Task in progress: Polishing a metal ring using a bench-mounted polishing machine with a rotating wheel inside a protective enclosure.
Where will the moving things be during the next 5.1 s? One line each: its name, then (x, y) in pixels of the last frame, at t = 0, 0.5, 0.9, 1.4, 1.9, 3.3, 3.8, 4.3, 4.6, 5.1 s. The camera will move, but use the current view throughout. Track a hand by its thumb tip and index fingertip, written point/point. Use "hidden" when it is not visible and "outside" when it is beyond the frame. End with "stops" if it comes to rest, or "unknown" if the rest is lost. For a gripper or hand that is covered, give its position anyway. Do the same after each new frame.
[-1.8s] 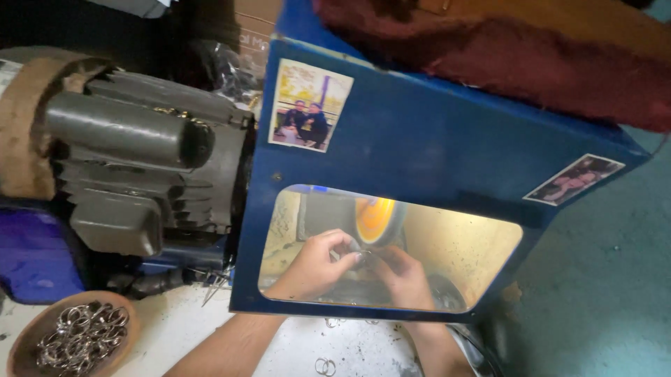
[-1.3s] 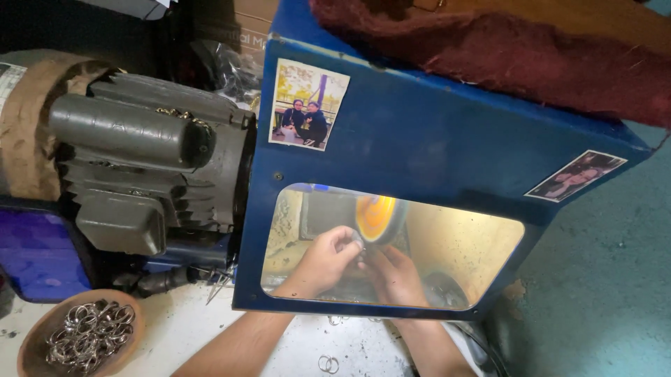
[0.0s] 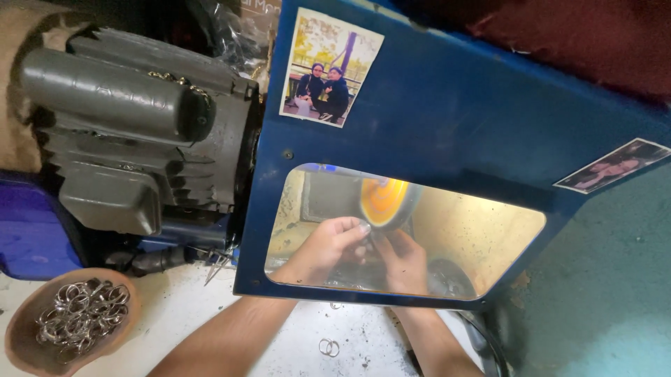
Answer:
small silver metal ring: (370, 228) (376, 248) (371, 231) (374, 237) (375, 242) (373, 237) (376, 231) (380, 238) stops
left hand: (367, 229)/(370, 234) (373, 247)/(373, 244) (372, 231)/(376, 230) (375, 242)/(377, 241) (369, 241)/(367, 240) (364, 234)/(370, 230) (372, 233)/(374, 235) stops
right hand: (368, 235)/(368, 232) (373, 254)/(372, 249) (372, 232)/(363, 234) (369, 240)/(365, 240) (379, 246)/(380, 234) (370, 244)/(371, 239) (376, 230)/(371, 229) (377, 246)/(381, 242) (377, 237)/(381, 235) (379, 241)/(387, 237)

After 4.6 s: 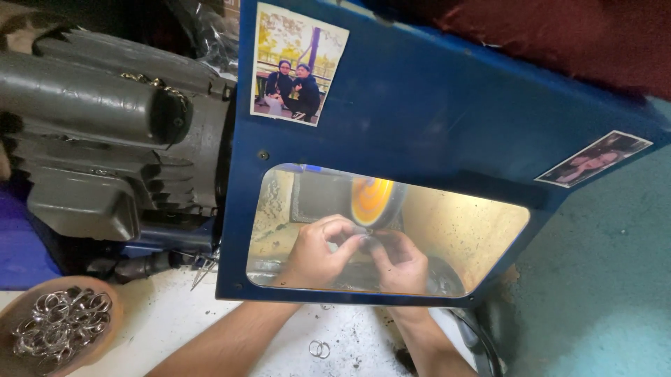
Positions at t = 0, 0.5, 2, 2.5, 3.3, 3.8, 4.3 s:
right hand: (367, 238)/(371, 235) (369, 241)/(377, 238) (361, 250)/(368, 240) (367, 238)/(366, 234) (366, 242)/(369, 240) (364, 247)/(385, 247) (372, 241)/(400, 241)

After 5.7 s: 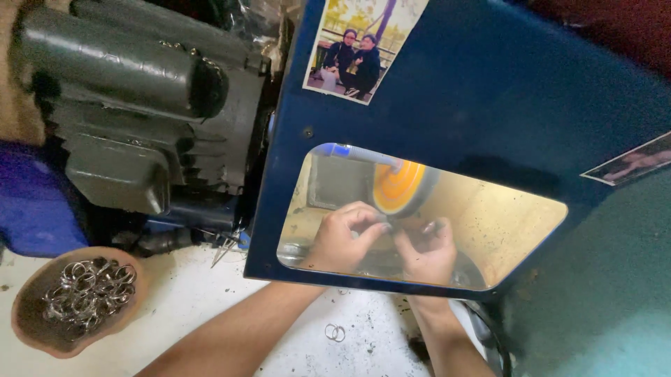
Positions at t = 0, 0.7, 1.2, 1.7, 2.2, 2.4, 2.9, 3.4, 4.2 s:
small silver metal ring: (391, 225) (384, 236) (387, 220) (388, 227) (401, 230) (401, 241) (395, 226) (389, 221) hidden
left hand: (387, 223)/(383, 225) (382, 238)/(381, 234) (385, 219)/(379, 220) (384, 228)/(381, 227) (394, 229)/(392, 226) (395, 240)/(394, 235) (390, 229)/(387, 228) (383, 221)/(383, 221) (367, 217)/(364, 218)
right hand: (400, 228)/(430, 235) (389, 246)/(411, 229) (385, 221)/(376, 220) (389, 230)/(391, 222) (399, 235)/(401, 231) (399, 247)/(403, 244) (393, 228)/(391, 225) (384, 223)/(384, 228) (373, 270)/(370, 269)

